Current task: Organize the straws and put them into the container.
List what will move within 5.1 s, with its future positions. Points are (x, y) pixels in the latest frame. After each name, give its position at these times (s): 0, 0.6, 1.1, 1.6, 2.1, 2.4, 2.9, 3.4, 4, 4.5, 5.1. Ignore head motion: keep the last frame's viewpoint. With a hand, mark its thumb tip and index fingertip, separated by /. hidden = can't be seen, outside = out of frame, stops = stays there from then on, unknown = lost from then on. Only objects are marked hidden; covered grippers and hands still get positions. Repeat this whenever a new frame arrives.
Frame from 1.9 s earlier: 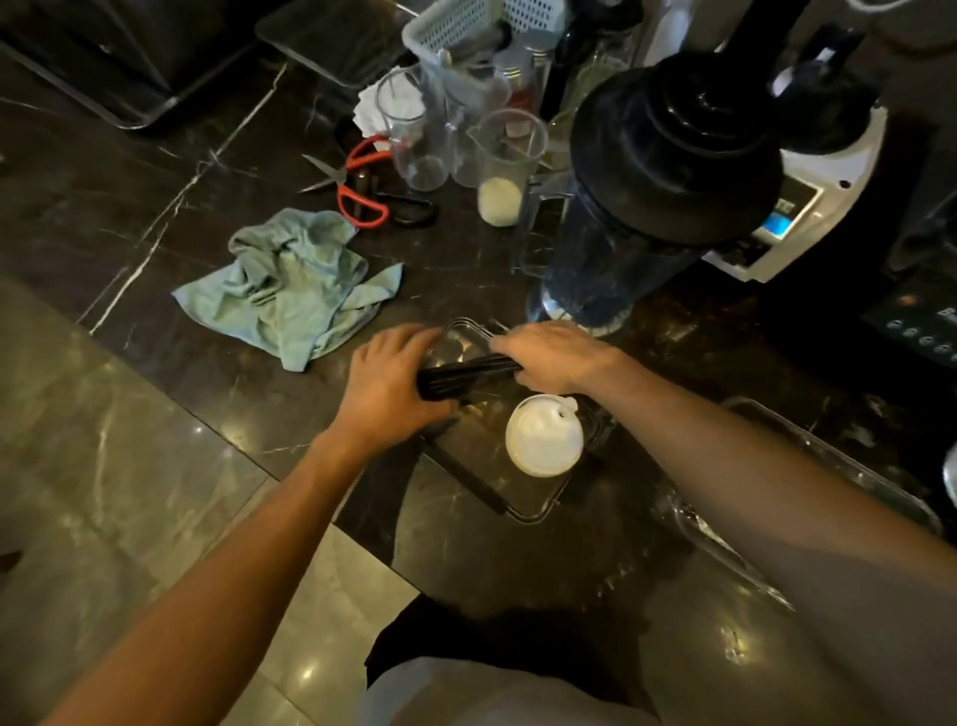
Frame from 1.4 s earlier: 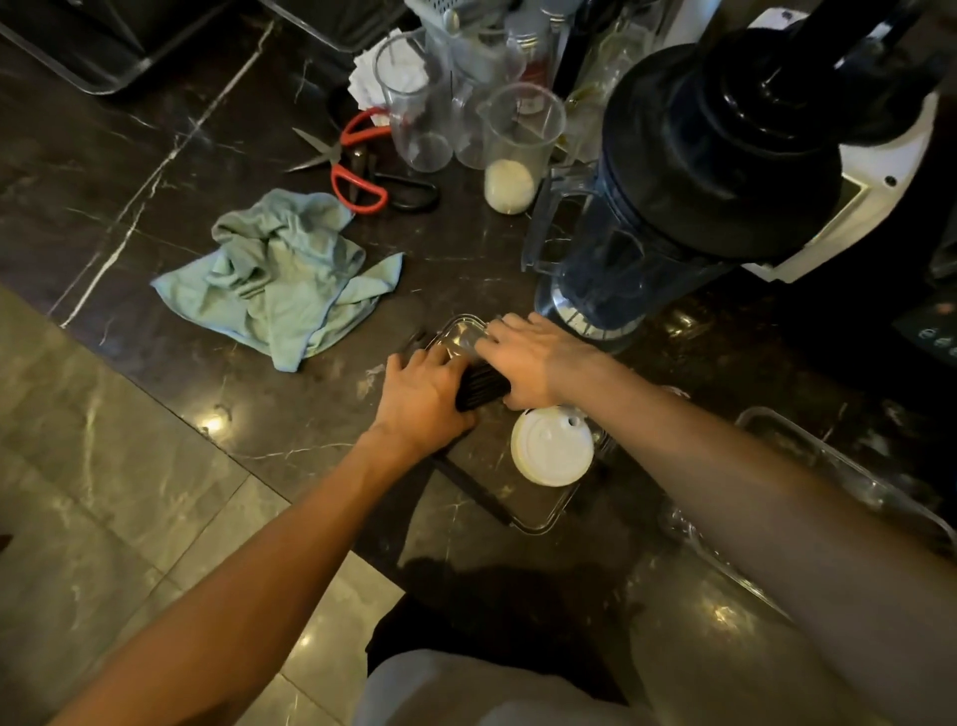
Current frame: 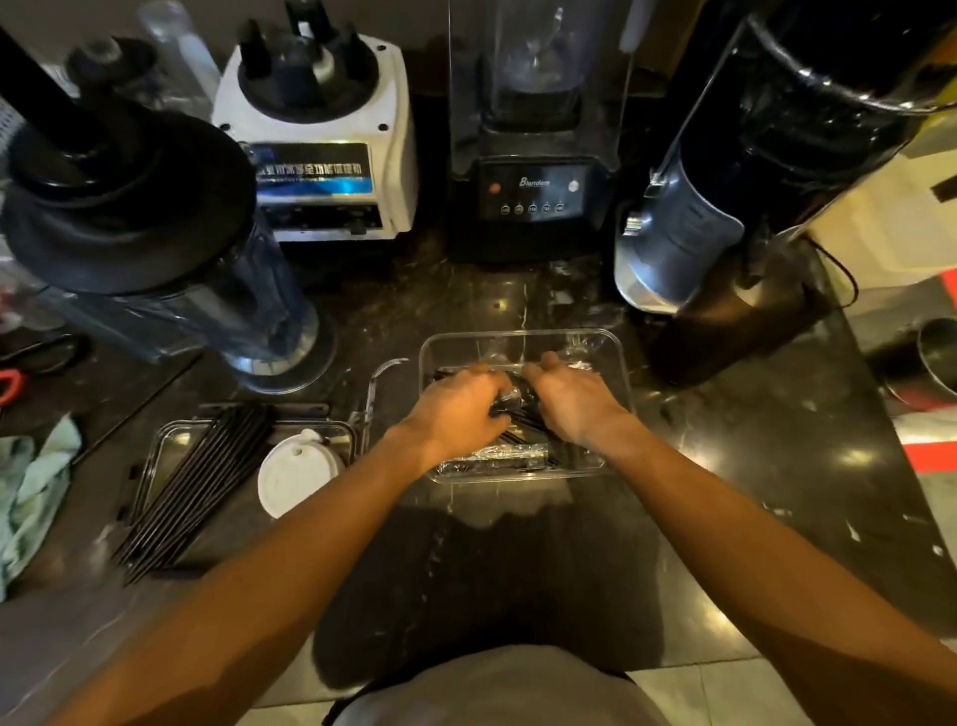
small bunch of black straws: (517, 412) (510, 416) (519, 425) (532, 430) (525, 368) (517, 353) (513, 356) (514, 363) (502, 339) (384, 330) (186, 492)
bunch of wrapped black cutlery: (501, 454) (501, 454) (501, 454) (501, 454) (501, 454) (483, 444) (493, 440) (493, 438) (490, 408) stops
left hand: (501, 418)/(508, 393) (492, 423)/(504, 371) (502, 422)/(510, 395) (503, 429)/(505, 424) (517, 382)/(523, 368) (521, 358)/(518, 356) (518, 364)/(516, 364) (518, 372)/(518, 369) (514, 359)/(506, 359) (387, 352)/(382, 347) (199, 527)/(188, 513)
right hand: (549, 402)/(525, 374) (566, 366)/(559, 364) (581, 409)/(584, 412) (578, 424)/(573, 423) (529, 470)/(544, 456) (531, 434)/(534, 436) (542, 465)/(547, 468) (546, 441)/(557, 441) (573, 342)/(581, 313) (416, 324)/(415, 311) (223, 448)/(212, 443)

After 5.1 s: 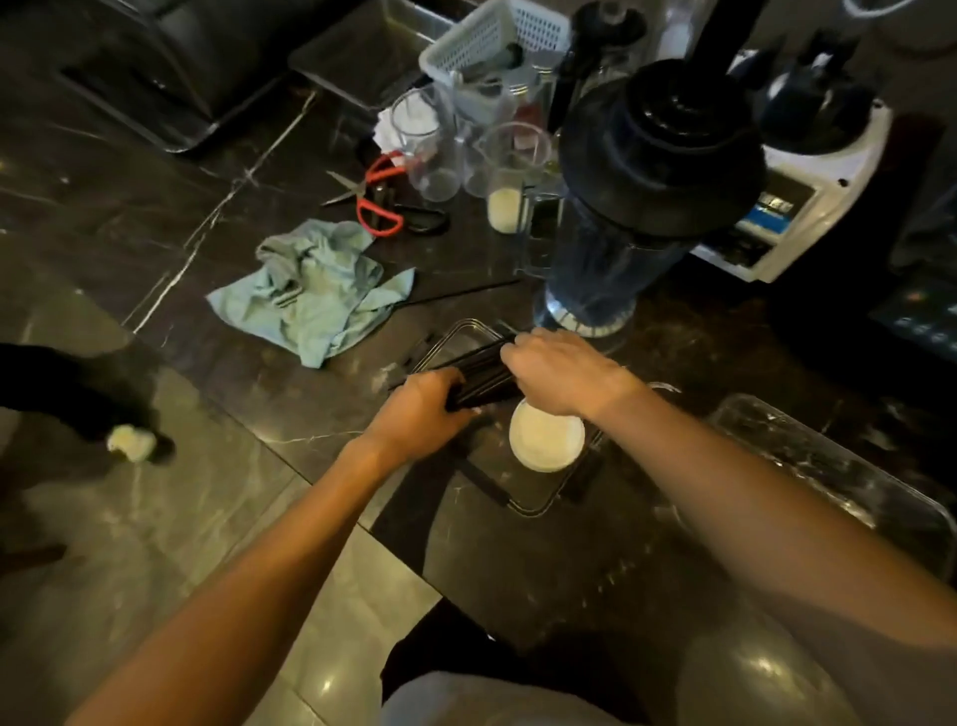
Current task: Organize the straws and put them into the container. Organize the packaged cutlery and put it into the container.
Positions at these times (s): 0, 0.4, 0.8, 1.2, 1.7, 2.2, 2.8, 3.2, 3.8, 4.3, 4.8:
large bundle of black straws: (467, 377) (478, 375) (484, 374) (487, 374) (471, 387) (471, 387) (472, 374) (475, 384) stops
single black straw: (456, 293) (456, 293) (456, 293) (456, 293) (445, 294) (437, 302) (480, 376) hidden hidden hidden hidden
bunch of wrapped black cutlery: (786, 501) (786, 501) (786, 501) (786, 501) (786, 501) (786, 501) (786, 501) (786, 501) (786, 501) (795, 521) (797, 508)
left hand: (473, 414)/(467, 397) (477, 409)/(470, 373) (477, 416)/(463, 360) (488, 422)/(475, 349) (424, 307)/(415, 293) (421, 299)/(412, 288) (457, 399)/(453, 397) (473, 416)/(471, 404) (776, 485)/(784, 464) (766, 517)/(811, 478) (781, 513)/(784, 497)
right hand: (526, 369)/(513, 358) (526, 365)/(512, 351) (523, 373)/(517, 346) (527, 368)/(523, 343) (478, 302)/(470, 293) (465, 287)/(454, 279) (498, 364)/(494, 365) (532, 386)/(531, 376) (826, 532)/(832, 521) (810, 558)/(834, 514) (829, 523)/(830, 520)

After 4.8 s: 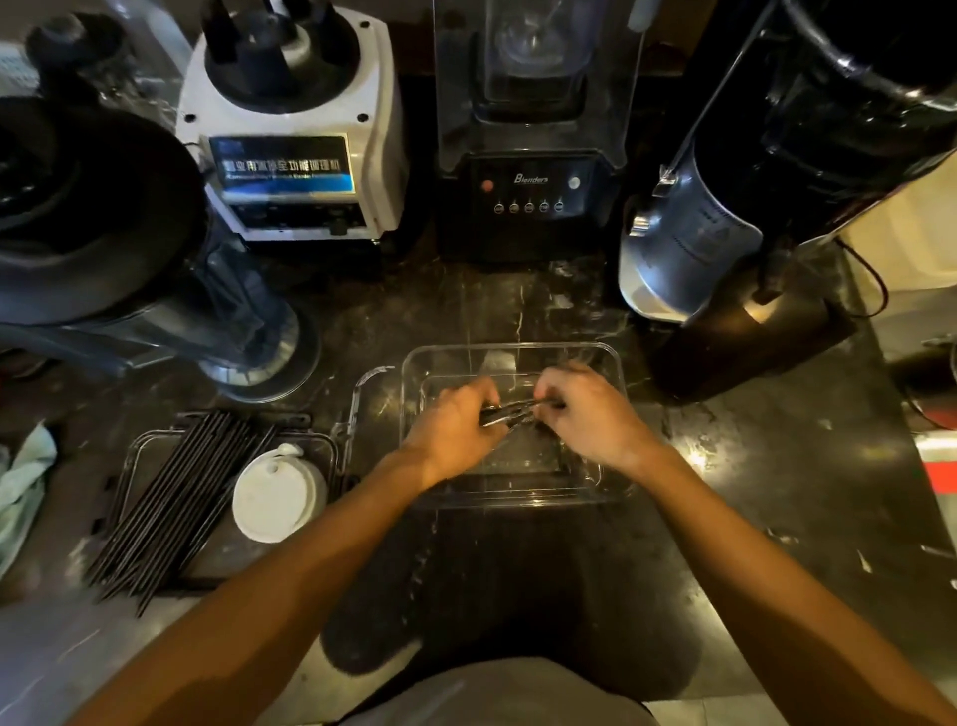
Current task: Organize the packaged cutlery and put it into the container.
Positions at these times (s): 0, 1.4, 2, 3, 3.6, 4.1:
bunch of wrapped black cutlery: (513, 413) (483, 432) (465, 435) (458, 422) (456, 423) (469, 410)
wrapped black utensil: hidden (546, 421) (551, 429) (531, 420) (542, 421) (477, 420)
left hand: (503, 427)/(501, 411) (495, 443)/(488, 420) (490, 439)/(488, 428) (460, 395)/(473, 383) (471, 407)/(483, 394) (450, 366)/(492, 394)
right hand: (538, 409)/(537, 407) (556, 399)/(559, 420) (587, 390)/(600, 409) (566, 402)/(553, 382) (612, 409)/(619, 393) (509, 453)/(505, 450)

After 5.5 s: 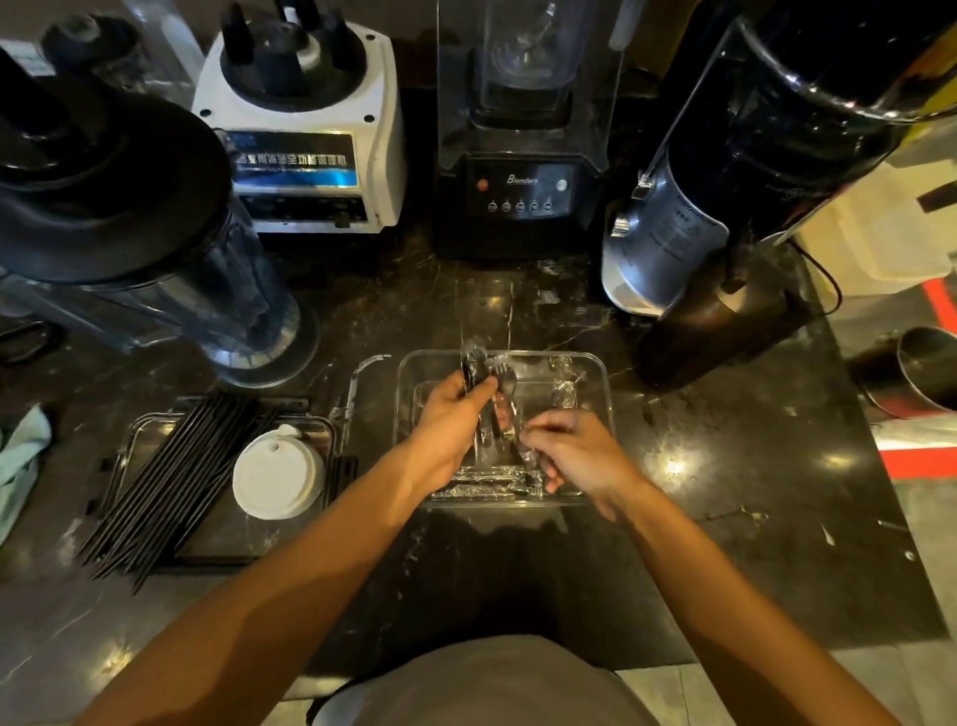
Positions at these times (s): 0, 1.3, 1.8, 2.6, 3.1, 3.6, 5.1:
bunch of wrapped black cutlery: (477, 397) (430, 380) (433, 384) (462, 399) (495, 421) (484, 401) (533, 399)
few wrapped black utensils: (486, 482) (479, 470) (540, 392) (567, 367) (576, 350) (548, 434) hidden
left hand: (498, 388)/(501, 383) (445, 362)/(449, 344) (449, 361)/(453, 353) (495, 406)/(492, 382) (518, 447)/(525, 423) (507, 382)/(513, 382) (512, 409)/(530, 383)
right hand: (521, 440)/(516, 445) (505, 476)/(499, 464) (527, 423)/(528, 423) (549, 375)/(543, 373) (559, 342)/(549, 349) (509, 413)/(507, 445) (534, 424)/(529, 428)

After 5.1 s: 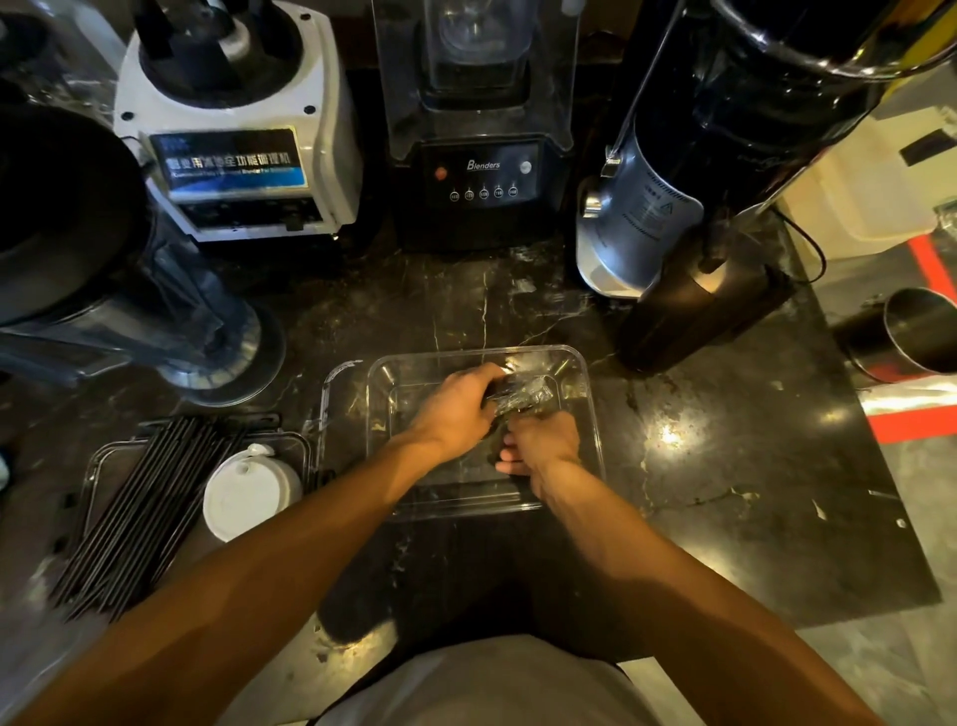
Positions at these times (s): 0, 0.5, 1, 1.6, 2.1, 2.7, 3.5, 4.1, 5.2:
large bundle of black straws: (144, 513) (144, 513) (144, 513) (144, 513) (144, 513) (144, 513) (148, 507) (176, 493) (434, 414)
bunch of wrapped black cutlery: (513, 395) (482, 392) (493, 366) (525, 398) (501, 399) (503, 399) hidden hidden hidden
left hand: (492, 408)/(509, 379) (477, 407)/(482, 389) (485, 380)/(493, 361) (513, 427)/(539, 367) (479, 421)/(474, 401) (465, 415)/(479, 399) (164, 560)/(78, 516) (159, 528)/(119, 507) (418, 428)/(414, 402)
right hand: (515, 421)/(510, 426) (532, 439)/(522, 421) (511, 428)/(505, 426) (517, 459)/(503, 418) (529, 438)/(520, 419) (522, 442)/(514, 418) (153, 543)/(79, 482) (176, 498)/(126, 482) (426, 444)/(434, 418)

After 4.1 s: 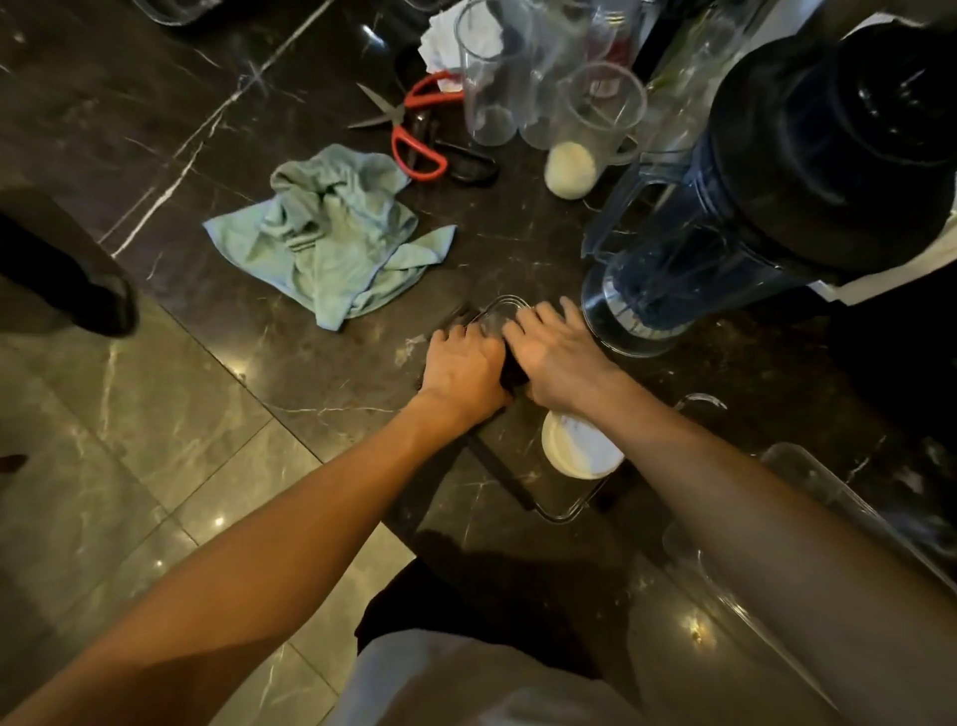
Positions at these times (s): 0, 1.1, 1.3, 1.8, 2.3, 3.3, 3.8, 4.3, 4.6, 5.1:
large bundle of black straws: (508, 364) (824, 545) (823, 582) (798, 592) (796, 607) (777, 600) (794, 602) (780, 609) (781, 609) (789, 615)
left hand: (505, 388)/(488, 345) (815, 544)/(820, 517) (807, 569)/(807, 552) (779, 598)/(784, 570) (767, 609)/(793, 593) (761, 617)/(780, 585) (791, 603)/(802, 579) (751, 618)/(772, 596) (756, 613)/(781, 591) (767, 606)/(798, 579)
right hand: (532, 379)/(510, 334) (814, 565)/(834, 550) (812, 604)/(825, 592) (803, 616)/(802, 589) (807, 625)/(805, 602) (794, 638)/(787, 614) (798, 637)/(790, 611) (807, 652)/(809, 610) (812, 649)/(811, 609) (839, 642)/(841, 598)

